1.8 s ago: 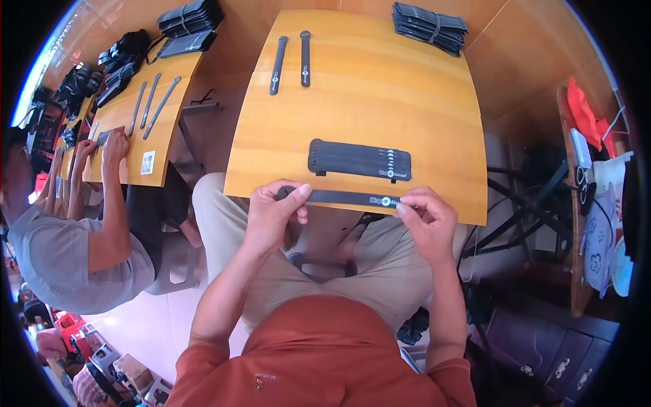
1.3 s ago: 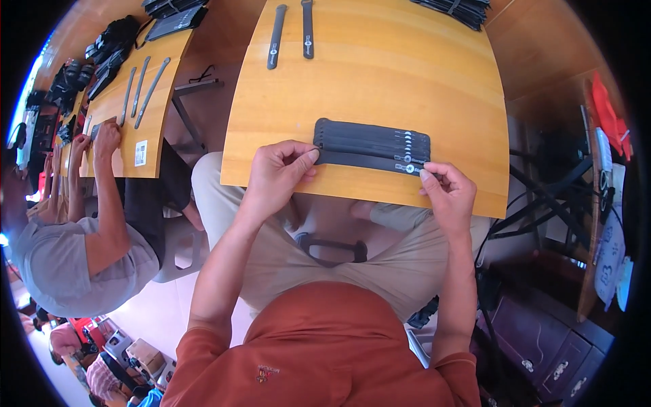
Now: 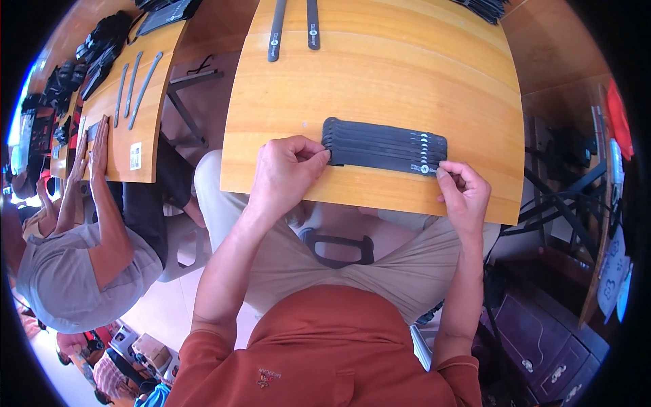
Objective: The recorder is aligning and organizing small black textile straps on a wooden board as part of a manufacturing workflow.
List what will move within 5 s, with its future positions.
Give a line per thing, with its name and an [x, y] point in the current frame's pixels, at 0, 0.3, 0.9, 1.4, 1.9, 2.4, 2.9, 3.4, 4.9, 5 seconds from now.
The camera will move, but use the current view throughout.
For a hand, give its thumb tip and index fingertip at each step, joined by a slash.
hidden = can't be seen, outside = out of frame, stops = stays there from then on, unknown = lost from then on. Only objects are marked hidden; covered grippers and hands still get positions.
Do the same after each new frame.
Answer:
black strap with white logo: [312, 18] [312, 18] [312, 18] [312, 18] [312, 18] [312, 18] [312, 18] [312, 18] [315, 7] [313, 5]
left hand: [324, 154]/[319, 154] [322, 155]/[319, 156] [319, 155]/[316, 157] [318, 155]/[315, 157] [320, 155]/[315, 156] [320, 156]/[316, 156] [321, 156]/[316, 155] [320, 154]/[312, 153] [334, 199]/[326, 156] [332, 198]/[324, 156]
right hand: [440, 170]/[440, 166] [438, 170]/[438, 166] [436, 172]/[436, 167] [436, 171]/[436, 167] [437, 171]/[437, 166] [437, 171]/[438, 166] [437, 171]/[437, 166] [436, 168]/[437, 163] [320, 46]/[333, 42] [325, 43]/[336, 41]

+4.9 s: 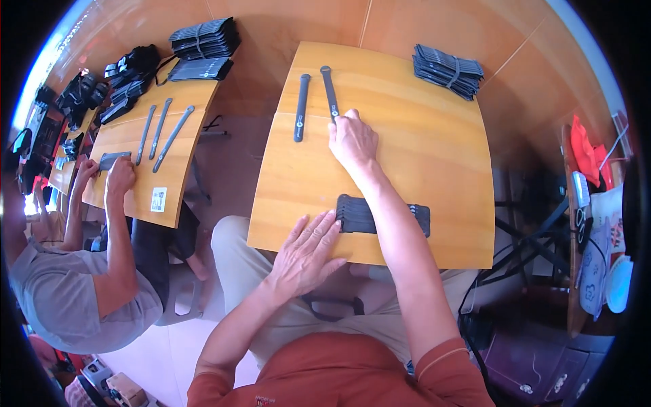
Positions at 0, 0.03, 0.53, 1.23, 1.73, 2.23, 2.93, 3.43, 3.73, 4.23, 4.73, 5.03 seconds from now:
black strap with white logo: [331, 95] [328, 92] [367, 218] [377, 246] [380, 235] stops
left hand: [340, 258]/[335, 223] [339, 256]/[334, 222] [333, 220]/[336, 205] [332, 238]/[331, 236] [332, 228]/[332, 224] [330, 227]/[328, 228] stops
right hand: [331, 129]/[340, 126] [334, 126]/[342, 124] [383, 220]/[384, 213] [421, 250]/[423, 245] [422, 240]/[424, 237] stops

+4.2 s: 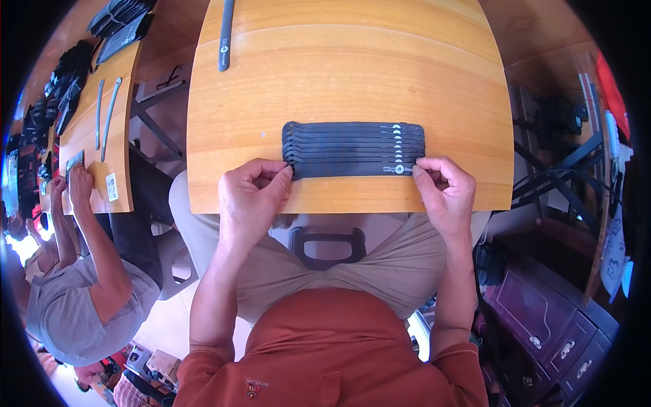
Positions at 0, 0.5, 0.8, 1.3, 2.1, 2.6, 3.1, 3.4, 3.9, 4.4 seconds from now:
left hand: [287, 168]/[286, 172] [288, 168]/[288, 172] [289, 169]/[288, 171] [288, 168]/[287, 173] [288, 168]/[286, 170] [288, 167]/[284, 168] [288, 167]/[282, 169] [269, 171]/[266, 168] [320, 203]/[307, 159] [326, 205]/[314, 158]
right hand: [418, 170]/[418, 165] [418, 169]/[419, 165] [418, 170]/[418, 165] [418, 168]/[419, 164] [417, 167]/[418, 162] [418, 166]/[418, 161] [416, 165]/[417, 161] [416, 165]/[416, 159] [426, 168]/[427, 161] [355, 189]/[361, 168]

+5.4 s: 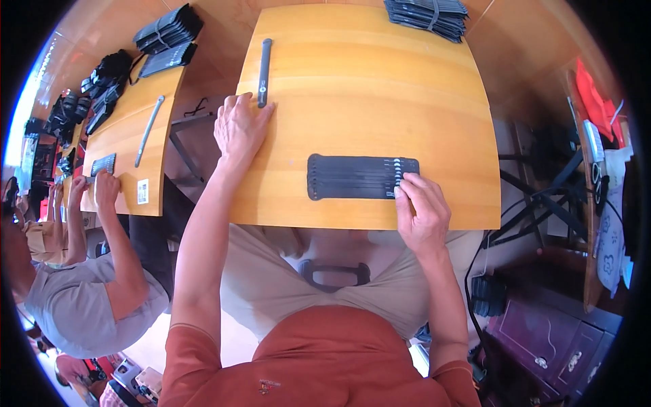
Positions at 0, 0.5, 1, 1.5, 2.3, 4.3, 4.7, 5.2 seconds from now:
black strap with white logo: [264, 72] [260, 95] [276, 245] [320, 268] [353, 234] [364, 194] stops
left hand: [268, 107]/[248, 97] [253, 123]/[251, 127] [284, 237]/[272, 219] [326, 279]/[325, 236] [309, 222]/[298, 225] [307, 197]/[304, 197] stops
right hand: [401, 190]/[405, 184] [342, 170]/[343, 162] [311, 242]/[302, 227] [362, 277]/[359, 266] [387, 242]/[385, 236] [418, 200]/[419, 193] stops

